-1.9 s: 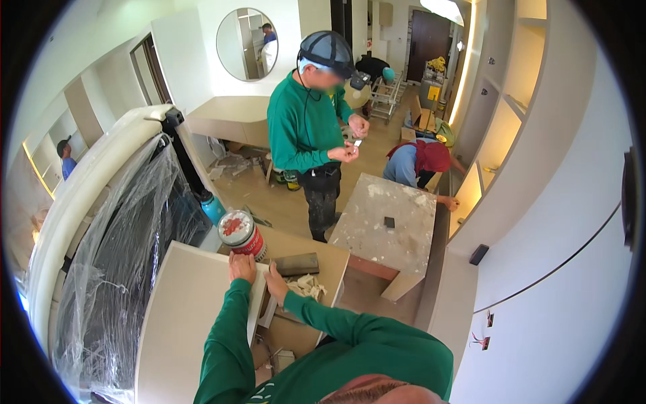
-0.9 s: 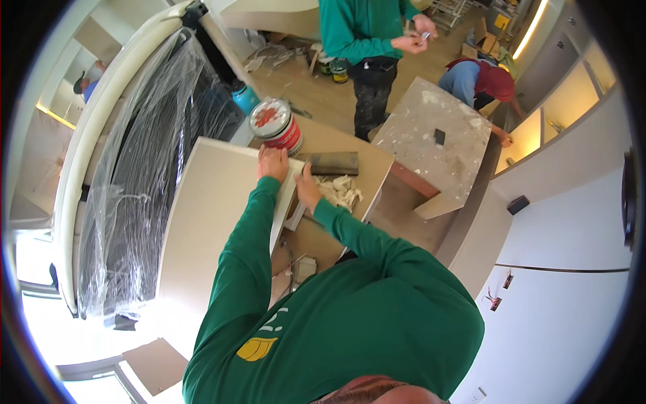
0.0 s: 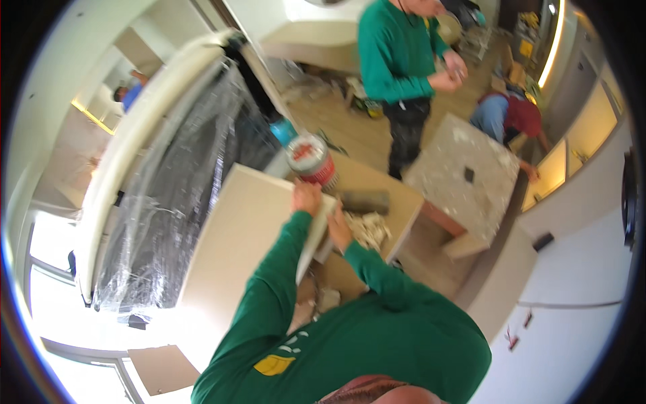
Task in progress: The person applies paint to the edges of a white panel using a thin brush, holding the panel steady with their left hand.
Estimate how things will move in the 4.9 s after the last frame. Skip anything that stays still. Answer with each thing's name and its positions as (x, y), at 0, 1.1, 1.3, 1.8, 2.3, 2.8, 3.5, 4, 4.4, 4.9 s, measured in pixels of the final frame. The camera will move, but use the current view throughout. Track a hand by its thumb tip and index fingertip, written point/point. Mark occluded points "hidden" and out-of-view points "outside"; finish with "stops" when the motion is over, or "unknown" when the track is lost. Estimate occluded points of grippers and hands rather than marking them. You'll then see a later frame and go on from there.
small gray sandpaper piece: (336, 205) (342, 196) (341, 197) (340, 193) (345, 199) (341, 208) (420, 218) (432, 192) (409, 188) (400, 200)
left hand: (319, 185)/(313, 190) (323, 183)/(320, 188) (323, 185)/(319, 191) (321, 182)/(317, 189) (321, 183)/(317, 189) (322, 184)/(319, 191) (338, 205)/(333, 201) (336, 212)/(326, 196) (318, 251)/(295, 233) (296, 318)/(269, 311)
right hand: (329, 214)/(340, 200) (331, 203)/(343, 193) (331, 207)/(344, 196) (328, 204)/(342, 194) (347, 201)/(349, 193) (332, 221)/(344, 200) (422, 226)/(419, 210) (437, 196)/(431, 186) (413, 195)/(403, 184) (399, 209)/(394, 188)

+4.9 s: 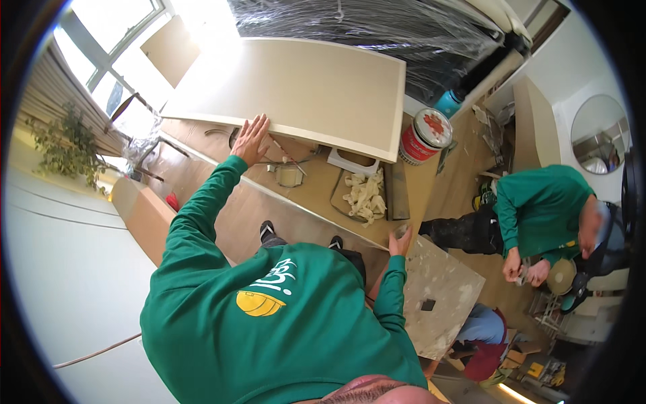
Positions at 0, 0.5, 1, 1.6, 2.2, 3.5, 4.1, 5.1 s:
thin red-handled paintbrush: (283, 149) (283, 149) (283, 149) (298, 154) (309, 155) (319, 187) (319, 202) (323, 197)
left hand: (266, 146)/(267, 119) (214, 161)/(204, 152) (221, 217)/(214, 216) (214, 203)/(208, 202) (174, 136)/(163, 119) (190, 165)/(185, 168) (269, 192)/(275, 162) (289, 192)/(291, 171)
right hand: (392, 232)/(411, 224) (355, 213)/(365, 205) (290, 155)/(299, 148) (304, 154)/(315, 147) (308, 153)/(322, 153) (322, 175)/(323, 180) (305, 187)/(309, 186) (305, 188)/(307, 188)

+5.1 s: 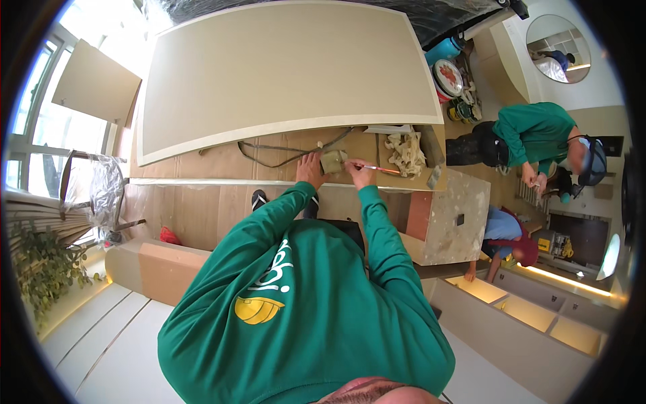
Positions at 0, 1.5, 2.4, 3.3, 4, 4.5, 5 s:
thin red-handled paintbrush: (371, 168) (369, 163) (376, 199) (383, 195) (470, 165) (471, 123) (469, 118)
left hand: (328, 174)/(321, 152) (329, 174)/(322, 151) (330, 174)/(322, 152) (330, 175)/(321, 150) (350, 95)/(350, 77) (331, 40)/(317, 26) unknown
right hand: (345, 164)/(344, 163) (343, 165)/(345, 163) (355, 185)/(354, 180) (361, 180)/(360, 181) (456, 154)/(454, 153) (442, 122)/(442, 122) (444, 117)/(445, 118)

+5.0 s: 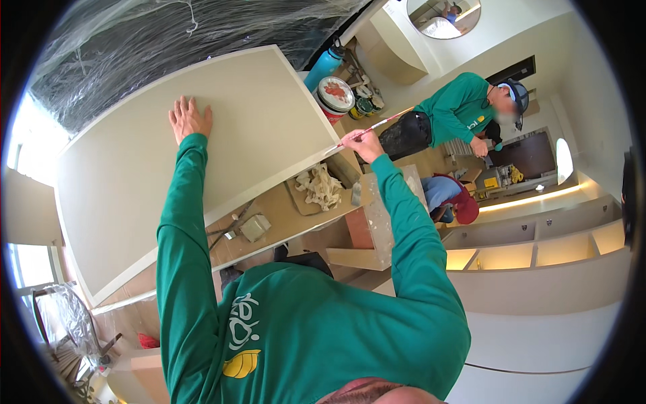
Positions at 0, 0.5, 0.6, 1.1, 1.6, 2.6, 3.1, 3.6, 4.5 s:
thin red-handled paintbrush: (367, 130) (368, 131) (362, 131) (368, 130) (379, 122) (374, 123) (362, 132) (349, 137) (371, 125)
right hand: (343, 141)/(344, 140) (344, 142)/(344, 142) (336, 145)/(337, 145) (346, 143)/(346, 143) (357, 136)/(358, 137) (352, 138)/(355, 138) (337, 147)/(338, 146) (318, 156)/(319, 156) (348, 140)/(349, 140)

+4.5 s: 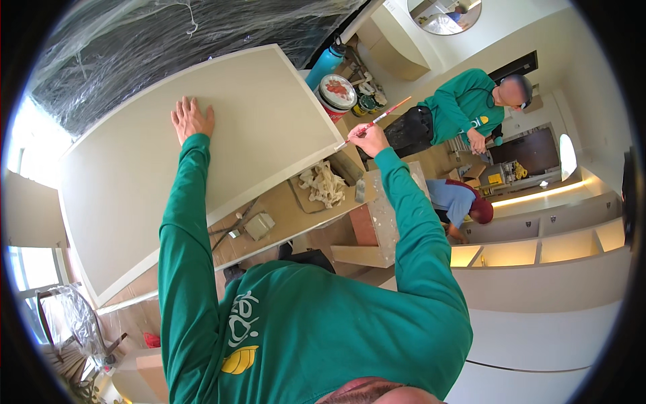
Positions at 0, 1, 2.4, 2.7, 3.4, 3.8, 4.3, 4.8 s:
thin red-handled paintbrush: (373, 122) (374, 124) (350, 135) (367, 129) (340, 204) (298, 214) (300, 215) (320, 222)
left hand: (208, 108)/(192, 98) (208, 108)/(192, 98) (209, 107)/(193, 98) (209, 107)/(192, 97) (202, 116)/(193, 102) (196, 122)/(194, 105) stops
right hand: (350, 137)/(352, 137) (350, 138)/(352, 137) (322, 152)/(324, 152) (344, 141)/(346, 140) (310, 211)/(311, 210) (275, 221)/(277, 218) (276, 223)/(279, 221) (307, 217)/(303, 216)

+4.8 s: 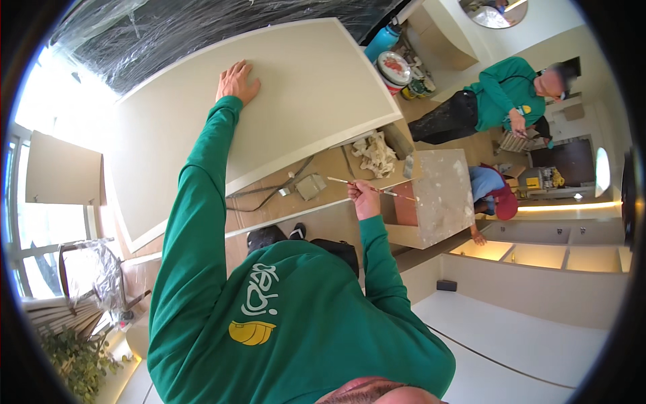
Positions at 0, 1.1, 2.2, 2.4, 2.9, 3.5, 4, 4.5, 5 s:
thin red-handled paintbrush: (371, 189) (384, 122) (404, 113) (407, 109) (383, 118) (409, 112) (389, 122) (359, 131) (361, 134)
right hand: (359, 183)/(355, 182) (348, 138)/(351, 135) (372, 128)/(375, 125) (377, 127)/(380, 124) (347, 139)/(349, 136) (380, 126)/(383, 125) (351, 140)/(353, 138) (322, 152)/(323, 150) (326, 150)/(327, 148)

